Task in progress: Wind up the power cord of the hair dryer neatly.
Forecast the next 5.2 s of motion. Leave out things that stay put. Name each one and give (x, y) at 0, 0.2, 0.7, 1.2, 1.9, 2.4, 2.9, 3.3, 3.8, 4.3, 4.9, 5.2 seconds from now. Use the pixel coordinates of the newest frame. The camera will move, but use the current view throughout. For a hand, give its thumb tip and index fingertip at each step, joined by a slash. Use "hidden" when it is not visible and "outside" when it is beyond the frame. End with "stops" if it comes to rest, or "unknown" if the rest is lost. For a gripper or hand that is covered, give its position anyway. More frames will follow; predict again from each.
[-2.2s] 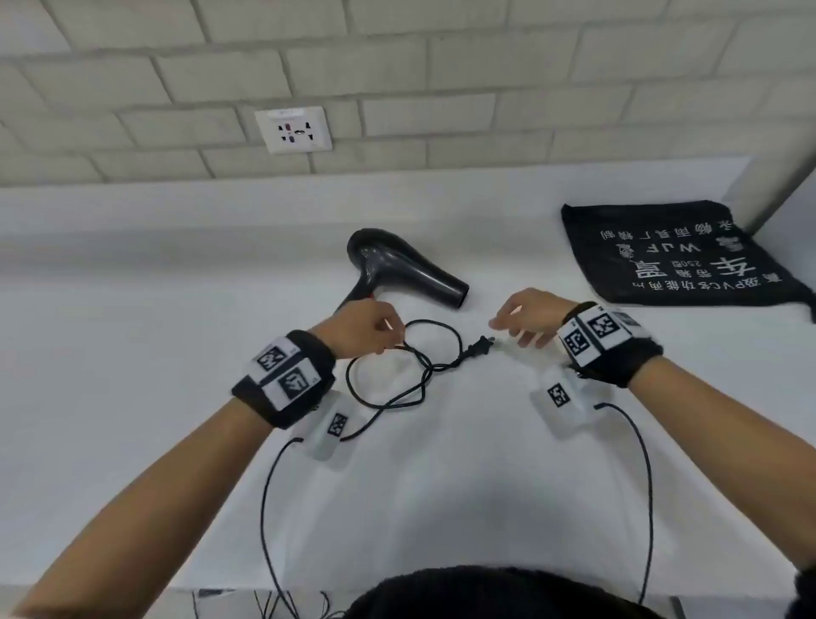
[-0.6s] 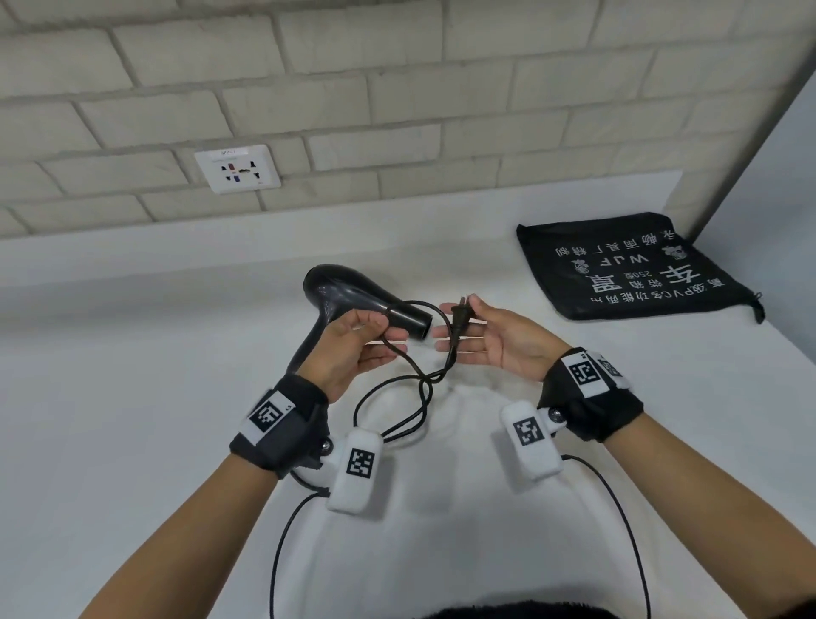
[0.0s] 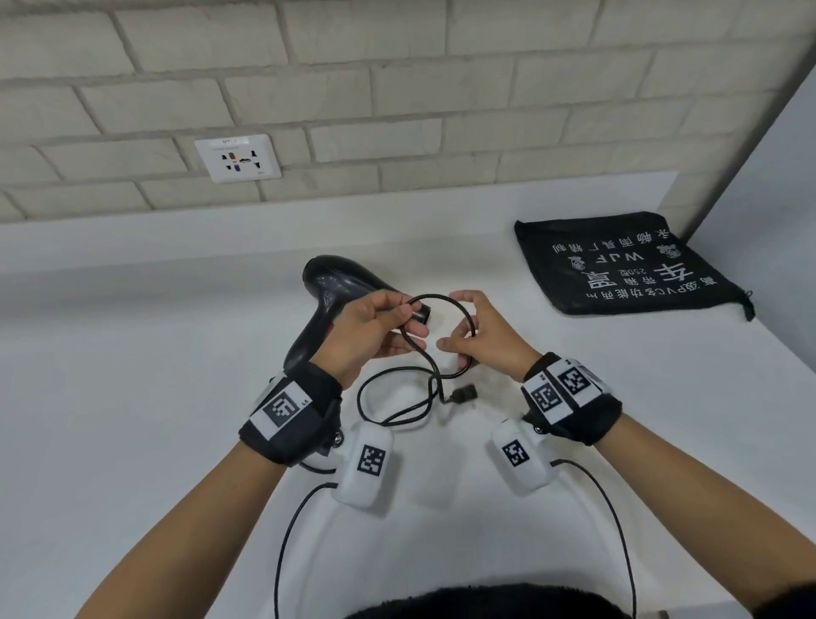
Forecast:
black power cord with plug: (427, 369) (425, 367) (436, 361) (413, 346) (414, 344) (412, 330) (432, 339) (425, 346) (427, 342) (411, 342) (437, 368) (453, 383)
left hand: (411, 304)/(422, 305) (403, 292)/(415, 298) (420, 358)/(421, 357) (413, 285)/(432, 280) (342, 262)/(366, 251) (356, 237)/(378, 222) (388, 333)/(398, 317) (381, 292)/(394, 304) (377, 288)/(401, 299) (342, 313)/(359, 315) (352, 317)/(361, 326) (368, 314)/(368, 327)
right hand: (438, 340)/(445, 301) (446, 328)/(438, 339) (475, 320)/(466, 324) (414, 344)/(410, 362) (437, 322)/(443, 329) (439, 316)/(444, 328) (466, 299)/(466, 309) (450, 314)/(456, 317) (445, 336)/(460, 334) (486, 303)/(484, 311) (523, 316)/(511, 340) (525, 380)/(552, 397)

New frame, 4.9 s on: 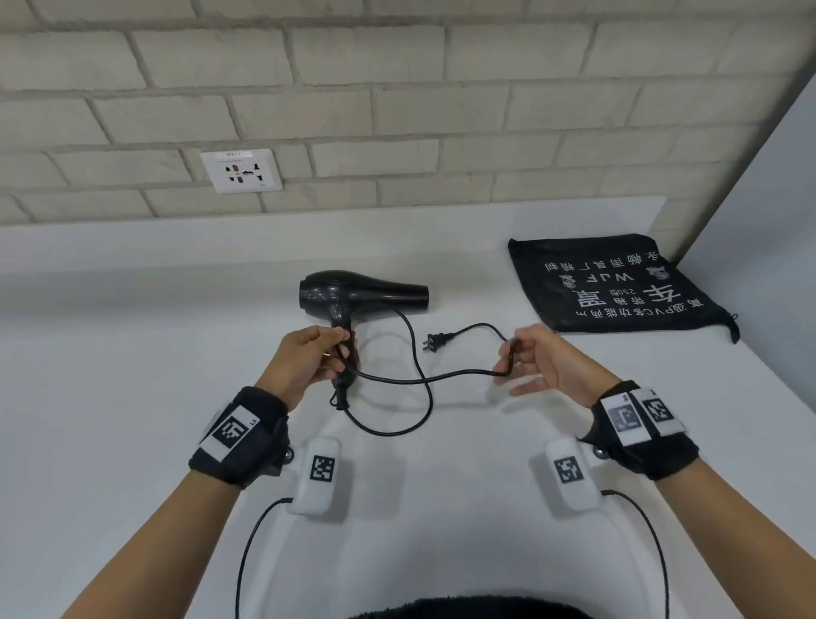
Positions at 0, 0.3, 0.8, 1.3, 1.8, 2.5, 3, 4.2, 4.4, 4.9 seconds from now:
black hair dryer: (348, 297) (348, 297) (348, 297) (359, 261) (381, 270) (469, 290) (496, 304) (571, 360) (581, 364) (555, 354)
black power cord with plug: (421, 379) (436, 394) (420, 387) (420, 387) (388, 385) (426, 385) (425, 382) (444, 321) (442, 308) (402, 271)
left hand: (343, 327)/(351, 336) (359, 325)/(358, 338) (337, 349)/(316, 345) (351, 331)/(339, 332) (367, 273)/(349, 247) (356, 314)/(357, 302) (442, 448)/(445, 449) (463, 225)/(466, 193) (489, 247)/(493, 229) (442, 189)/(443, 199)
right hand: (510, 332)/(498, 355) (510, 395)/(536, 412) (449, 388)/(458, 380) (418, 320)/(413, 304) (361, 295)/(345, 250) (443, 243)/(466, 240) (445, 239)/(465, 250) (525, 257)/(525, 280) (528, 262)/(521, 278) (547, 217)/(517, 251)

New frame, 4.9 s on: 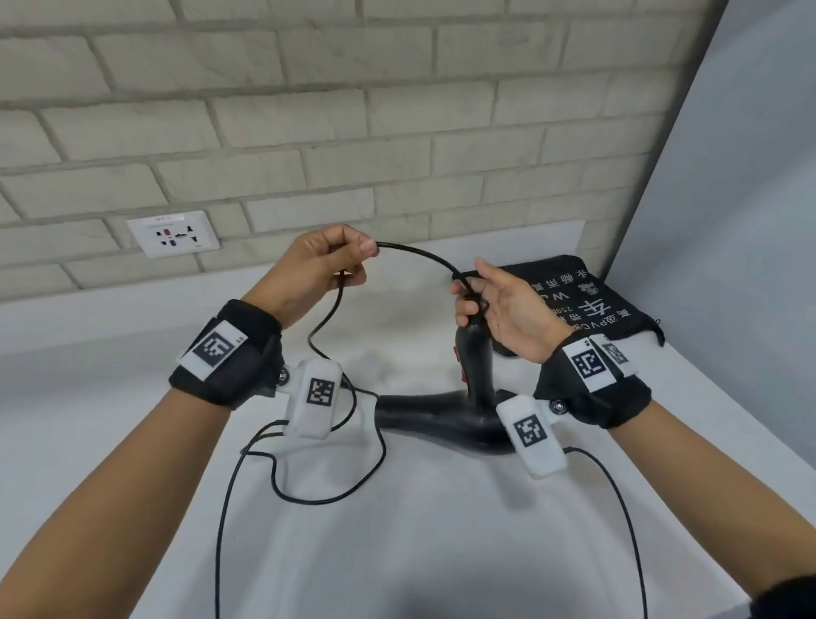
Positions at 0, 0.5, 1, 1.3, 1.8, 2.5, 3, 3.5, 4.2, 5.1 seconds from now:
black hair dryer: (468, 416) (460, 425) (464, 414) (466, 426) (466, 432) (469, 433) (468, 440) (473, 437) (472, 433) (475, 430)
black power cord with plug: (325, 345) (348, 346) (346, 365) (348, 363) (375, 317) (367, 334) (410, 349) (410, 373) (417, 370) (444, 357)
left hand: (372, 244)/(373, 253) (370, 252)/(365, 250) (471, 346)/(461, 332) (469, 352)/(463, 338) (405, 316)/(394, 305) (363, 330)/(370, 326) (471, 326)/(472, 325) (481, 292)/(464, 297) (470, 270)/(443, 273) (430, 470)/(435, 486)
right hand: (474, 259)/(450, 293) (445, 307)/(430, 308) (454, 289)/(434, 294) (453, 297)/(433, 301) (463, 244)/(417, 289) (469, 225)/(433, 261) (451, 251)/(420, 288) (478, 226)/(443, 322) (461, 248)/(464, 290) (481, 244)/(491, 271)

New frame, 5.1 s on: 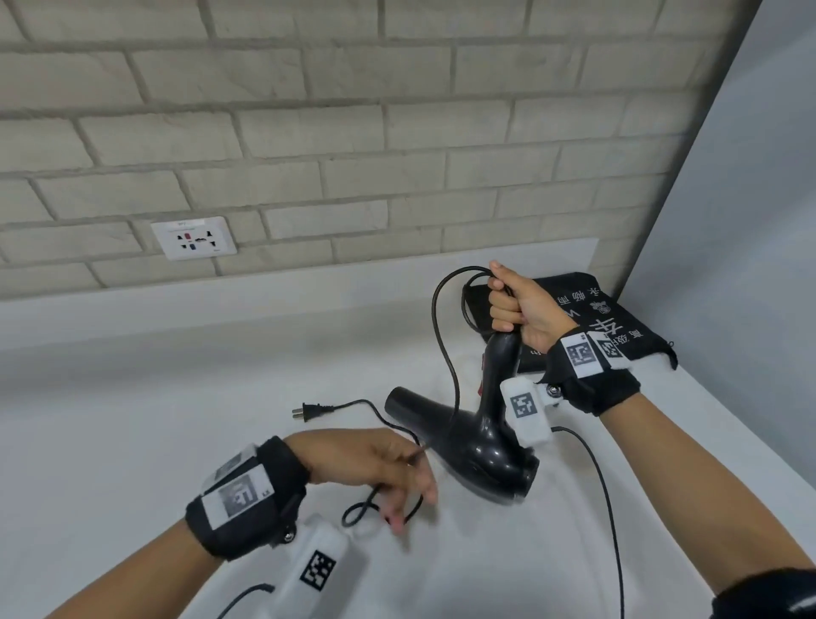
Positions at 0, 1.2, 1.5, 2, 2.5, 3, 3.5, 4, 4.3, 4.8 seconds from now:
black hair dryer: (478, 445) (475, 466) (475, 457) (473, 454) (475, 450) (469, 449) (469, 456) (470, 457) (480, 449) (468, 451)
black power cord with plug: (449, 370) (423, 347) (416, 338) (439, 307) (427, 333) (457, 321) (452, 324) (454, 319) (469, 308) (454, 319)
left hand: (430, 484)/(434, 500) (360, 366)/(411, 335) (430, 317)/(424, 325) (399, 282)/(412, 298) (382, 387)/(403, 368) (484, 293)/(468, 277) (430, 280)/(435, 313) (421, 291)/(428, 312) (371, 330)/(379, 334) (422, 380)/(431, 385)
right hand: (491, 259)/(500, 286) (485, 274)/(491, 298) (479, 269)/(484, 294) (472, 278)/(471, 299) (492, 267)/(481, 286) (465, 276)/(470, 309) (456, 282)/(464, 305) (458, 276)/(475, 302) (503, 273)/(516, 295) (463, 274)/(469, 294)

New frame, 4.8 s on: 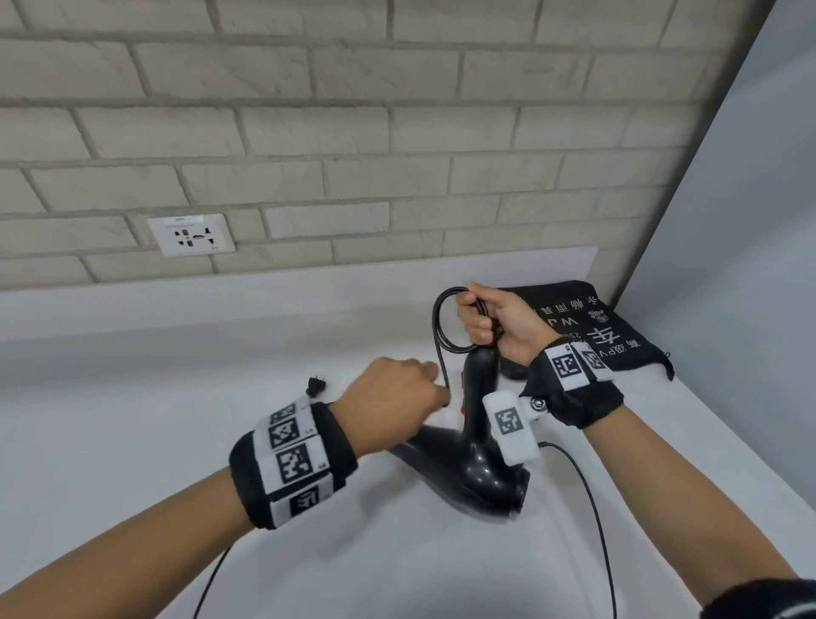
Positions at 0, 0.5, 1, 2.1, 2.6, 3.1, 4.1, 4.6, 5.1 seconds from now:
black hair dryer: (468, 459) (466, 464) (466, 461) (475, 477) (472, 479) (480, 476) (483, 479) (484, 477) (485, 472)
left hand: (424, 387)/(431, 392) (455, 290)/(431, 303) (412, 271)/(414, 290) (415, 284)/(424, 292) (414, 251)/(398, 272) (401, 407)/(403, 411) (442, 294)/(441, 301) (423, 313)/(433, 305) (352, 399)/(371, 385)
right hand: (466, 280)/(472, 301) (457, 288)/(458, 314) (454, 279)/(468, 304) (458, 286)/(481, 314) (444, 289)/(471, 320) (471, 285)/(491, 313) (463, 289)/(481, 318) (469, 287)/(493, 315) (477, 284)/(501, 316)

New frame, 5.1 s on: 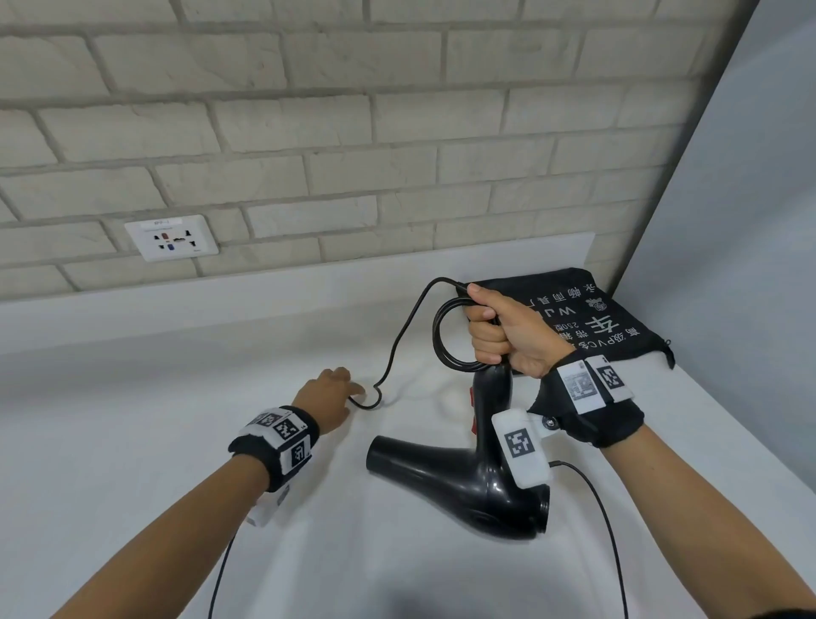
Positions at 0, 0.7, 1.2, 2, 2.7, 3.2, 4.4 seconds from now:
left hand: (345, 401)/(364, 386) (390, 303)/(397, 306) (401, 310)/(411, 309) (407, 342)/(423, 338) (351, 337)/(361, 323) (443, 312)/(430, 318) (442, 299)/(438, 313)
right hand: (466, 282)/(492, 316) (456, 278)/(478, 316) (462, 277)/(482, 318) (481, 269)/(493, 306) (470, 270)/(492, 306) (464, 273)/(491, 308) (451, 282)/(457, 318)

